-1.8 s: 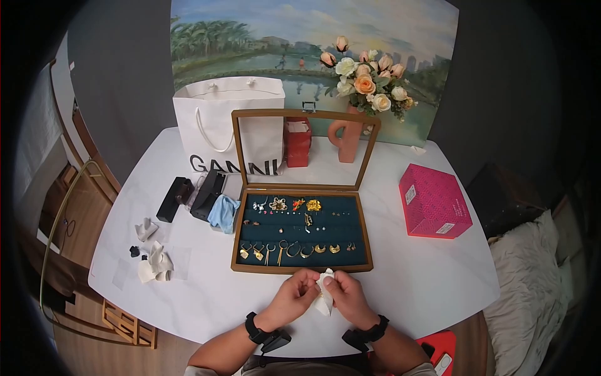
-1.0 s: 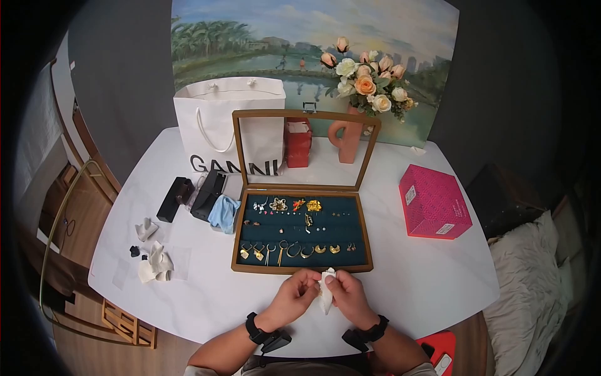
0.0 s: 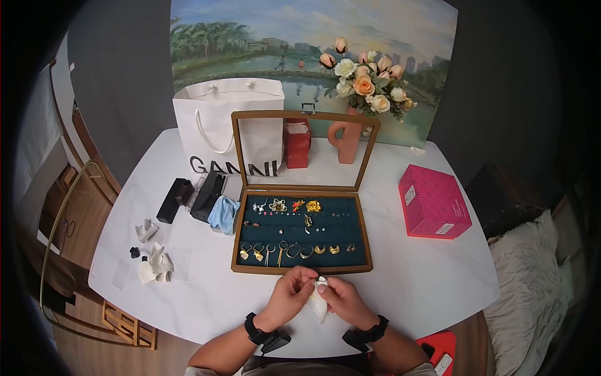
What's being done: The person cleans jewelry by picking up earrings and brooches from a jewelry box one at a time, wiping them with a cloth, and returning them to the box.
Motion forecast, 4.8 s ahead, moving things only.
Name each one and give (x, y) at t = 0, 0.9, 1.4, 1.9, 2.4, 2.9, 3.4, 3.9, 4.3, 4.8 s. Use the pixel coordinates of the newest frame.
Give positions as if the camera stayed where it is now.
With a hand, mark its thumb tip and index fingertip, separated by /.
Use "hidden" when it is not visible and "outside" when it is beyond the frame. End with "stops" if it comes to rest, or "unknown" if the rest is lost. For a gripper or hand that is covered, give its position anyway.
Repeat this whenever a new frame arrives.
white cleaning cloth: (320, 299) (325, 292) (327, 288) (327, 288) (319, 308) (324, 304) (320, 307) (323, 301) stops
small gold earring: hidden hidden (319, 281) (317, 278) (322, 210) (331, 210) stops
left hand: (313, 283)/(316, 277) (317, 288)/(320, 277) (322, 290)/(322, 283) (311, 281)/(313, 276) (322, 213)/(319, 212) (315, 202)/(312, 200) (240, 257)/(241, 255) (244, 258)/(244, 255) (248, 260)/(246, 256) (309, 257)/(305, 249)
right hand: (320, 287)/(319, 295) (328, 278)/(325, 287) (330, 276)/(326, 284) (329, 277)/(329, 286) (318, 297)/(322, 302) (322, 292)/(326, 296) (321, 291)/(323, 297) (324, 288)/(329, 293) stops

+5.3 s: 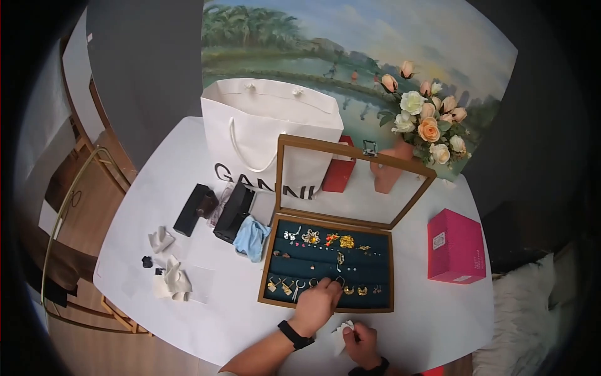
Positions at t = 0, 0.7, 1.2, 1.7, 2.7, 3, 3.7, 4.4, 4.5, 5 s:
white cleaning cloth: (340, 337) (340, 336) (341, 338) (343, 338) (346, 339) (346, 340) (343, 334) (329, 319) (331, 324) (334, 328)
large hoop earring: (339, 283) (326, 288) (329, 300) (328, 308) (326, 302) (332, 297) (337, 317) (330, 310) (332, 314) (334, 320)
left hand: (340, 292)/(338, 291) (326, 300)/(323, 300) (327, 310)/(327, 302) (305, 302)/(306, 297) (327, 302)/(321, 299) (326, 297)/(321, 296) (330, 319)/(331, 311) (317, 313)/(324, 308) (319, 316)/(325, 310) (325, 320)/(325, 322)
right hand: (344, 329)/(353, 337) (346, 326)/(347, 333) (348, 329)/(352, 335) (349, 329)/(355, 337) (353, 330)/(357, 335) (353, 330)/(357, 335) (350, 327)/(353, 332) (333, 315)/(333, 318) (333, 318)/(333, 320) (336, 321)/(339, 324)

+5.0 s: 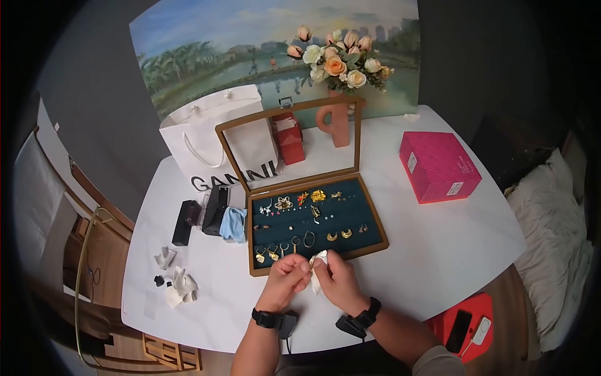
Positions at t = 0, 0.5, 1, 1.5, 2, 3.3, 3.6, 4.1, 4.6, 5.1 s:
white cleaning cloth: (317, 271) (324, 257) (312, 257) (313, 258) (315, 255) (313, 258) (314, 259) (314, 259) (313, 259) (321, 251)
right hand: (316, 262)/(323, 266) (325, 251)/(328, 257) (318, 257)/(320, 258) (316, 259)/(319, 263) (319, 256)/(322, 263) (319, 257)/(323, 265) (318, 258)/(323, 265) (318, 258)/(323, 265) (319, 258)/(322, 265) (328, 250)/(325, 258)

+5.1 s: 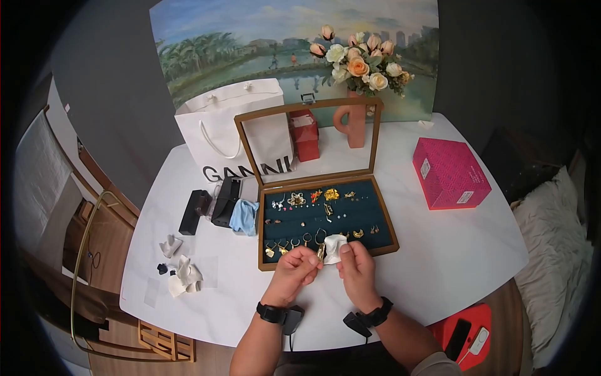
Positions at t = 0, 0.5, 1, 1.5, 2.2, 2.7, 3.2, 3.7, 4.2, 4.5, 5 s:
white cleaning cloth: (334, 248) (326, 257) (324, 253) (328, 256) (324, 254) (327, 252) (329, 254) (329, 253) (322, 258) stops
left hand: (314, 257)/(314, 261) (326, 267)/(324, 267) (324, 266)/(324, 263) (327, 270)/(327, 253) (324, 264)/(321, 253) (325, 266)/(326, 247) (325, 265)/(326, 252) (328, 267)/(327, 251) (313, 253)/(317, 260) (312, 251)/(321, 254) (314, 255)/(321, 257)
right hand: (341, 248)/(338, 255) (331, 253)/(329, 261) (329, 255)/(327, 261) (335, 251)/(330, 261) (332, 252)/(328, 262) (332, 252)/(329, 260) (335, 251)/(332, 261) (336, 250)/(332, 261) (324, 261)/(322, 263) (321, 265)/(320, 261) (320, 269)/(320, 261)

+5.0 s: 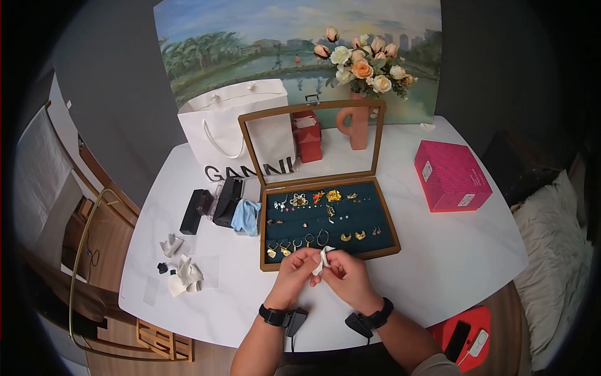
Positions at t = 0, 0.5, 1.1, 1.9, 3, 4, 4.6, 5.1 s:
white cleaning cloth: (323, 259) (324, 259) (323, 259) (334, 249) (326, 259) (329, 261) stops
large hoop earring: hidden hidden hidden (311, 244) (321, 258) stops
left hand: (317, 256)/(323, 258) (318, 256)/(324, 262) (317, 256)/(324, 261) (311, 248)/(308, 245) (321, 261)/(323, 255) (324, 265)/(327, 246) (327, 268)/(325, 258) (328, 268)/(330, 252)
right hand: (323, 270)/(323, 262) (322, 269)/(323, 265) (322, 269)/(326, 266) (333, 257)/(337, 258) (328, 259)/(327, 262) (328, 260)/(329, 264) (334, 254)/(330, 264) (332, 256)/(327, 263)

